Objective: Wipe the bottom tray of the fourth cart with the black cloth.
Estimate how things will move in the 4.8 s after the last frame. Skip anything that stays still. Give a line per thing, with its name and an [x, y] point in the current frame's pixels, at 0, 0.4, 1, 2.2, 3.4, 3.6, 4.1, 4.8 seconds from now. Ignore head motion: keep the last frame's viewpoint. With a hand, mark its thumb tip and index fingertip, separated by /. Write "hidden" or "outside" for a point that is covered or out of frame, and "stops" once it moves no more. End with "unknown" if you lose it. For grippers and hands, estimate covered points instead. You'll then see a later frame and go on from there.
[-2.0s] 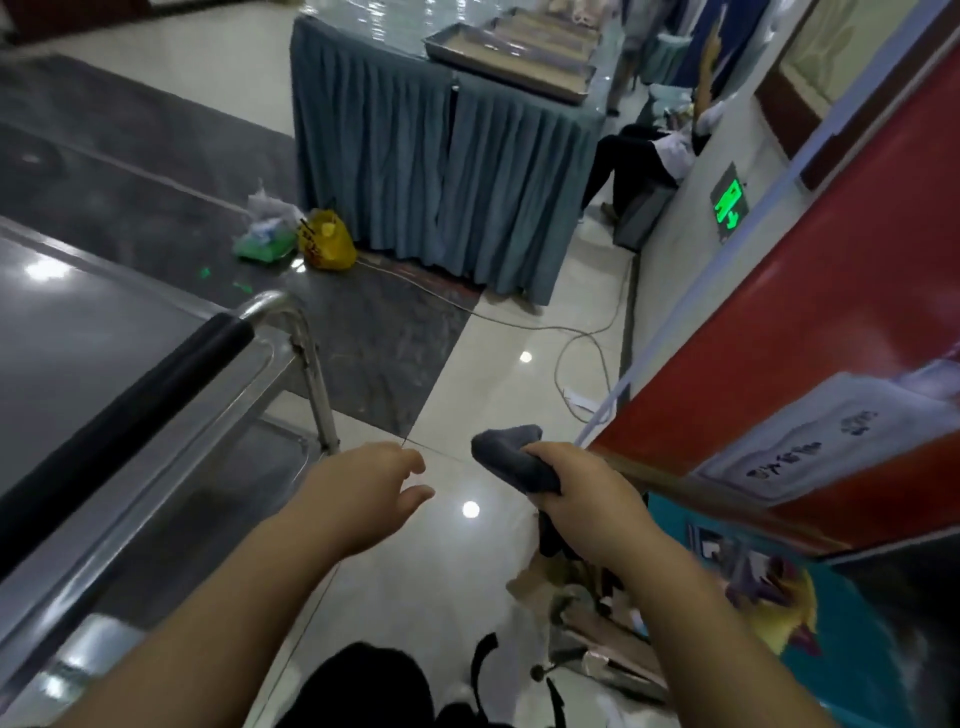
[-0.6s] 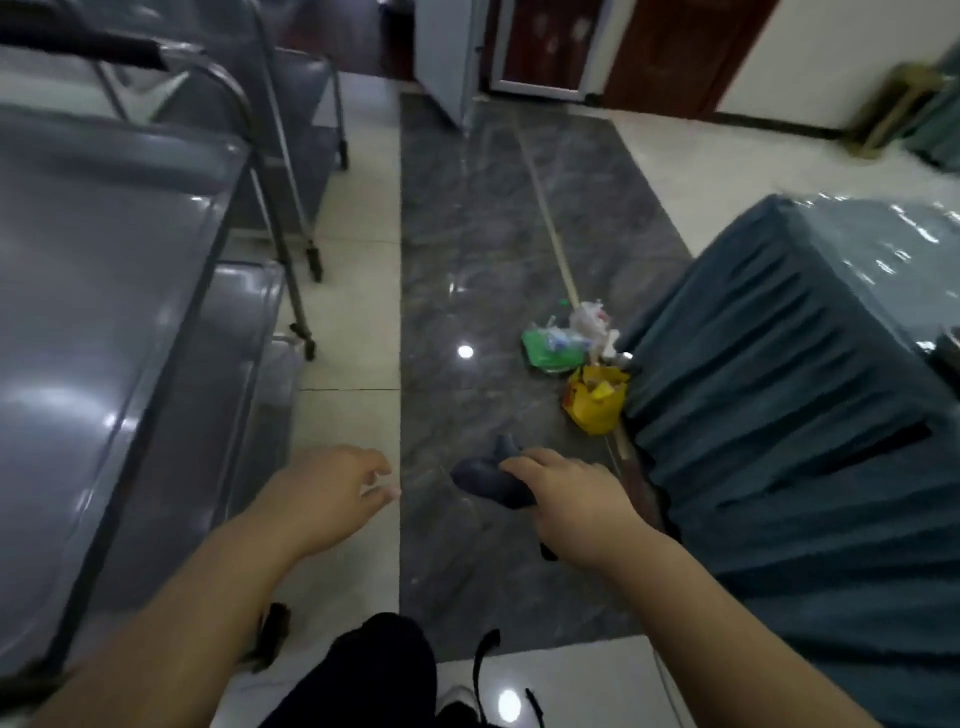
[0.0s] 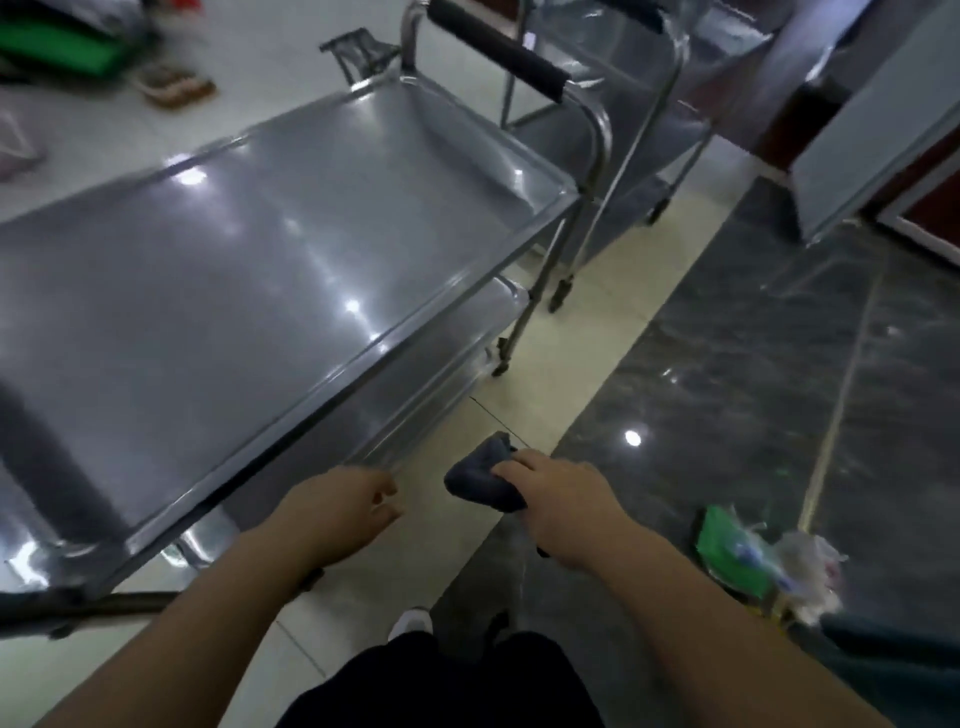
black cloth: [482, 474] [427, 468] [330, 488] [163, 511] [264, 534] [282, 406] [278, 378] [329, 459]
left hand: [405, 500]/[400, 481] [370, 533]/[357, 529] [247, 608]/[195, 631] [172, 583]/[157, 616] [224, 600]/[225, 613] [249, 544]/[241, 547] [264, 510]/[263, 513] [284, 514]/[270, 518]
right hand: [514, 496]/[489, 458] [463, 462]/[427, 454] [360, 477]/[327, 480] [167, 532]/[134, 522] [285, 537]/[254, 541] [285, 421]/[266, 402] [273, 397]/[260, 377] [350, 464]/[323, 462]

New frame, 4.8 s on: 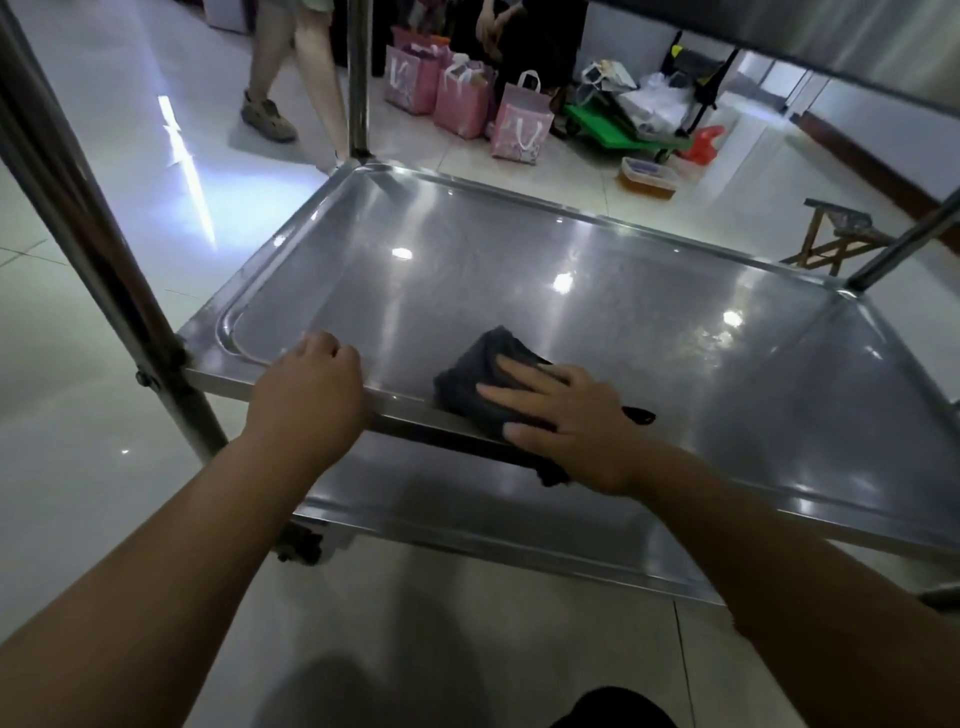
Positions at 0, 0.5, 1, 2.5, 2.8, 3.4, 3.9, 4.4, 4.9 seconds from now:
black cloth: [486, 383] [618, 391] [602, 324] [860, 426] [782, 411] [844, 369] [891, 449] [927, 425] [810, 356]
left hand: [359, 391]/[344, 376] [495, 391]/[491, 367] [506, 391]/[491, 380] [645, 415]/[618, 418] [717, 425]/[685, 416] [716, 424]/[683, 409] [742, 445]/[696, 419] [784, 452]/[743, 443] [786, 452]/[743, 440]
right hand: [502, 423]/[474, 379] [634, 418]/[609, 379] [612, 345]/[599, 311] [854, 445]/[863, 413] [799, 457]/[785, 424] [821, 389]/[824, 369] [893, 471]/[884, 438] [899, 438]/[903, 415] [813, 381]/[809, 349]

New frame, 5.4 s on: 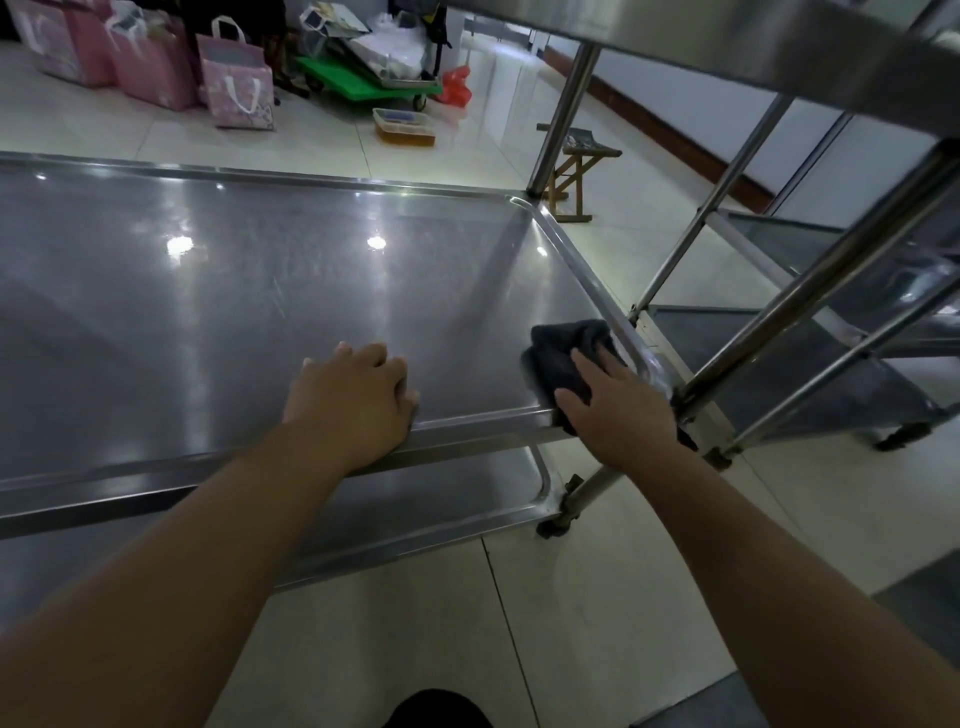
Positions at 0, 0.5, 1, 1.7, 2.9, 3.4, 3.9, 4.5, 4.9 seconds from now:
black cloth: [567, 356] [474, 395] outside outside [27, 478] [101, 524] [205, 466] [46, 543] [128, 554]
left hand: [414, 389]/[395, 388] [280, 478]/[281, 457] outside outside outside outside outside/[9, 596] outside/[14, 608] [54, 612]/[59, 601]
right hand: [563, 386]/[577, 346] [448, 423]/[477, 379] [13, 679]/[15, 602] outside [1, 502]/[21, 457] [80, 556]/[89, 512] [173, 490]/[198, 453] [68, 564]/[35, 536] [149, 580]/[116, 556]

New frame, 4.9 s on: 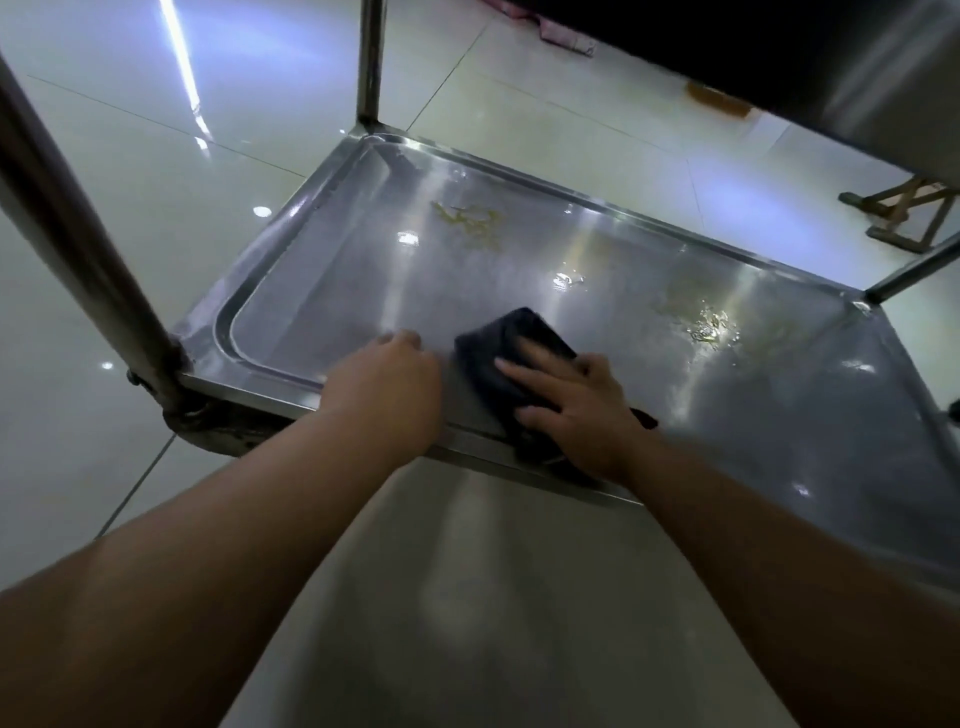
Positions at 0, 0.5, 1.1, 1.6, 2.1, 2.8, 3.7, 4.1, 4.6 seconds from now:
black cloth: [510, 365] [597, 415] [736, 411] [682, 335] [785, 371] [779, 456] [882, 467] [811, 372] [805, 416]
left hand: [429, 389]/[426, 381] [509, 434]/[493, 414] [583, 421]/[574, 379] [591, 425]/[569, 404] [604, 429]/[569, 407] [703, 470]/[679, 445] [788, 496]/[744, 466] [787, 496]/[752, 455] [776, 498]/[757, 451]
right hand: [519, 407]/[495, 361] [601, 465]/[580, 424] [733, 435]/[718, 406] [685, 357]/[677, 321] [773, 389]/[778, 358] [772, 491]/[759, 439] [881, 499]/[871, 451] [792, 395]/[790, 356] [805, 458]/[797, 408]

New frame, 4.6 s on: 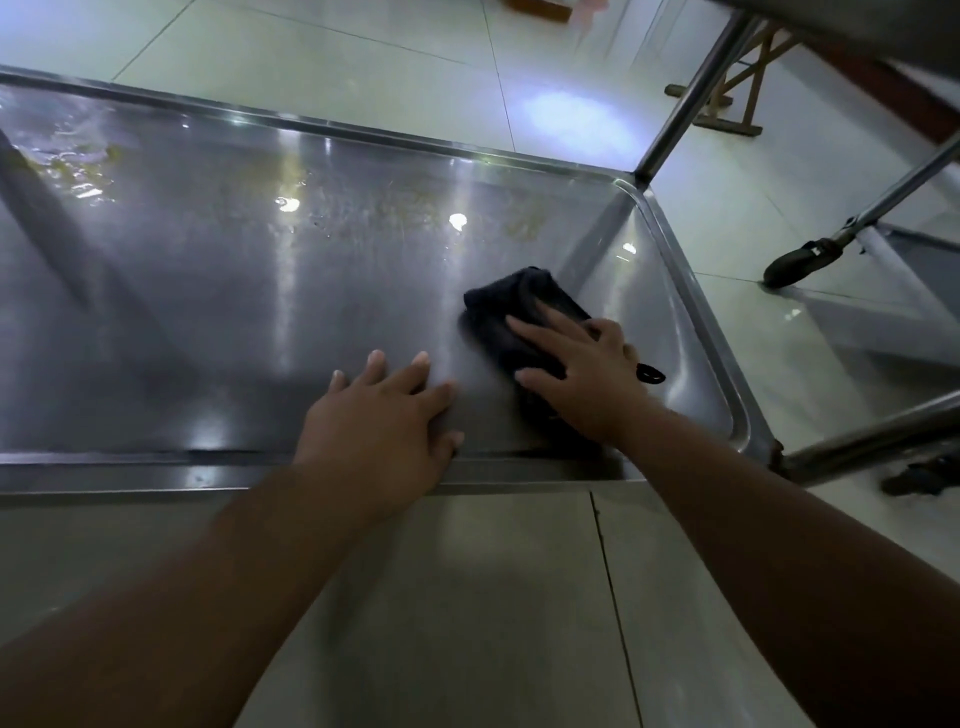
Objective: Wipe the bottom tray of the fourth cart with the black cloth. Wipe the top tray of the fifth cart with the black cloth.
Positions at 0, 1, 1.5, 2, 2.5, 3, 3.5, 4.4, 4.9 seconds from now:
black cloth: [519, 320] [440, 508] hidden hidden hidden hidden hidden hidden hidden
left hand: [461, 427]/[457, 374] [100, 643]/[146, 526] unknown
right hand: [524, 368]/[514, 312] [452, 542]/[435, 507] unknown

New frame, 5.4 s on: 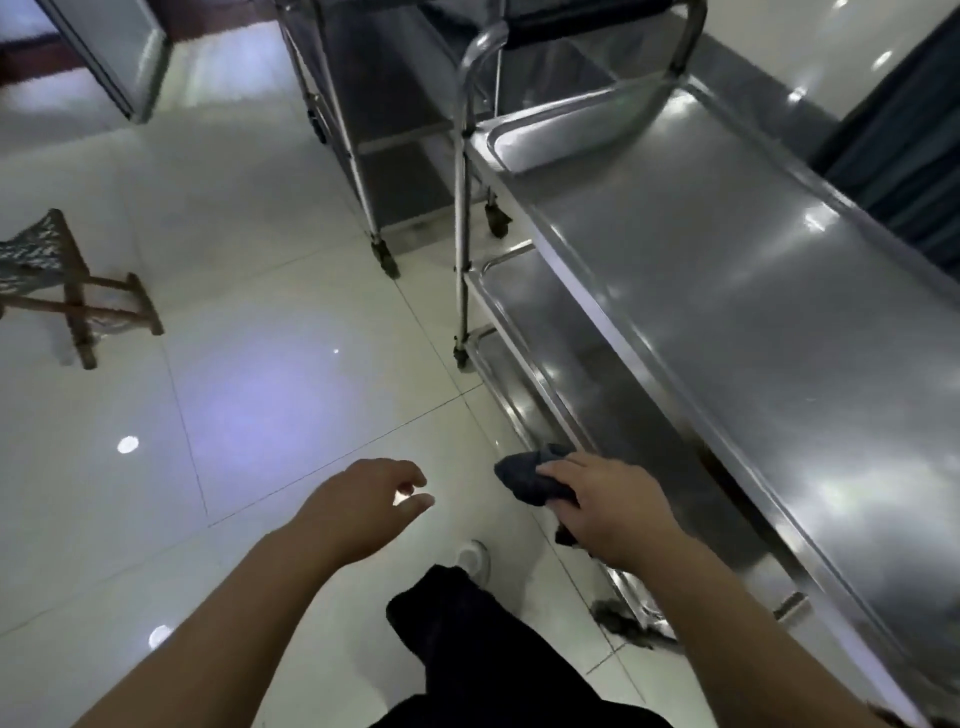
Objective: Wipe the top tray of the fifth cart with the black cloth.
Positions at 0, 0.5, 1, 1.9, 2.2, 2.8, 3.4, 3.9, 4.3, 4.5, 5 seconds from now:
black cloth: [533, 476] [486, 374] [470, 389] [509, 364] [485, 348] [486, 327] [553, 371] [585, 407] [554, 404] [572, 413] [606, 428]
left hand: [434, 493]/[429, 482] [432, 367]/[432, 367] [430, 371]/[431, 370] [462, 328]/[454, 306] [469, 320]/[464, 303] [465, 322]/[462, 304] [463, 337]/[457, 327] [494, 378]/[491, 375] [493, 378]/[492, 374] [504, 385]/[507, 379] [521, 408]/[531, 401]
right hand: [545, 493]/[532, 463] [490, 384]/[491, 366] [463, 400]/[474, 391] [504, 370]/[517, 361] [473, 356]/[482, 344] [477, 336]/[476, 323] [545, 376]/[555, 365] [571, 404]/[589, 401] [548, 415]/[556, 403] [558, 416]/[573, 406] [590, 423]/[607, 418]

